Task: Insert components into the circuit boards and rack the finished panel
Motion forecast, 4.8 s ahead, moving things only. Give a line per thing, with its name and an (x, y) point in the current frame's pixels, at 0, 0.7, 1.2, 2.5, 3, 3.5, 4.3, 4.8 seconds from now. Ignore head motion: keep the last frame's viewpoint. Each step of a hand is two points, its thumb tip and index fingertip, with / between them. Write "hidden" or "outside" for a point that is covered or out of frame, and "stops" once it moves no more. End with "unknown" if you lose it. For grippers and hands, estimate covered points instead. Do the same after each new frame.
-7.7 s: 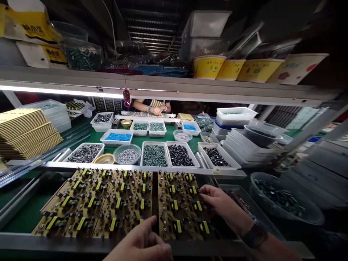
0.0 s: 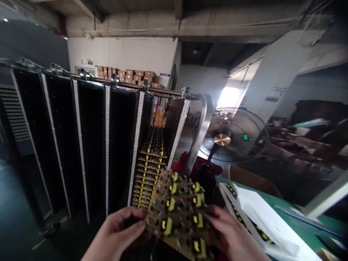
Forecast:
populated circuit board panel with yellow transformers: (178, 214) (154, 167) (156, 167) (156, 145) stops
left hand: (148, 219)/(148, 218) (131, 170)/(132, 171) (133, 172)/(134, 173) (136, 144)/(137, 145) unknown

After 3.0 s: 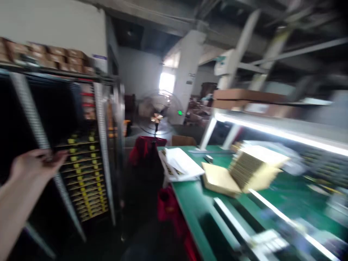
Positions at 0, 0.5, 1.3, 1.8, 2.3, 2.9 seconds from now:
populated circuit board panel with yellow transformers: hidden outside hidden outside (88, 193) (69, 161)

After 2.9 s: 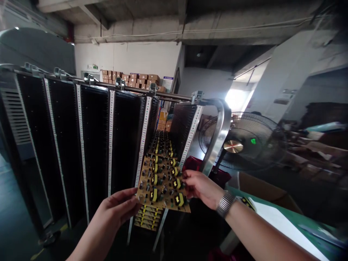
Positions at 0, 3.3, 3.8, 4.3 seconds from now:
left hand: (137, 195)/(140, 190) outside unknown
right hand: (182, 183)/(181, 180) outside outside outside

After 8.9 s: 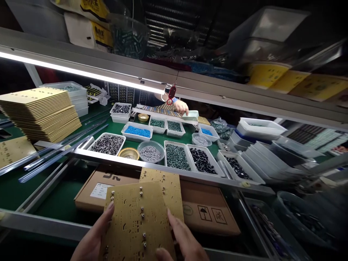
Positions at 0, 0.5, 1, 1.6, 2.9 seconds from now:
bare tan circuit board panel: (162, 186) (162, 186) (162, 186) (162, 186) (155, 204)
bare tan circuit board panel: hidden hidden (98, 213) (105, 197) (111, 194)

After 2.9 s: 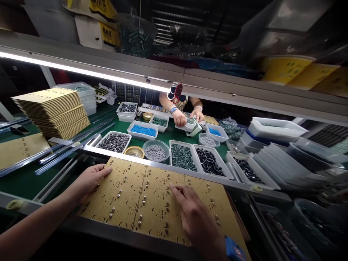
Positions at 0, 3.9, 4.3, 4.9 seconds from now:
right hand: (187, 205)/(169, 185) (128, 153)/(131, 151) (128, 154)/(128, 155) (152, 258)/(148, 251)

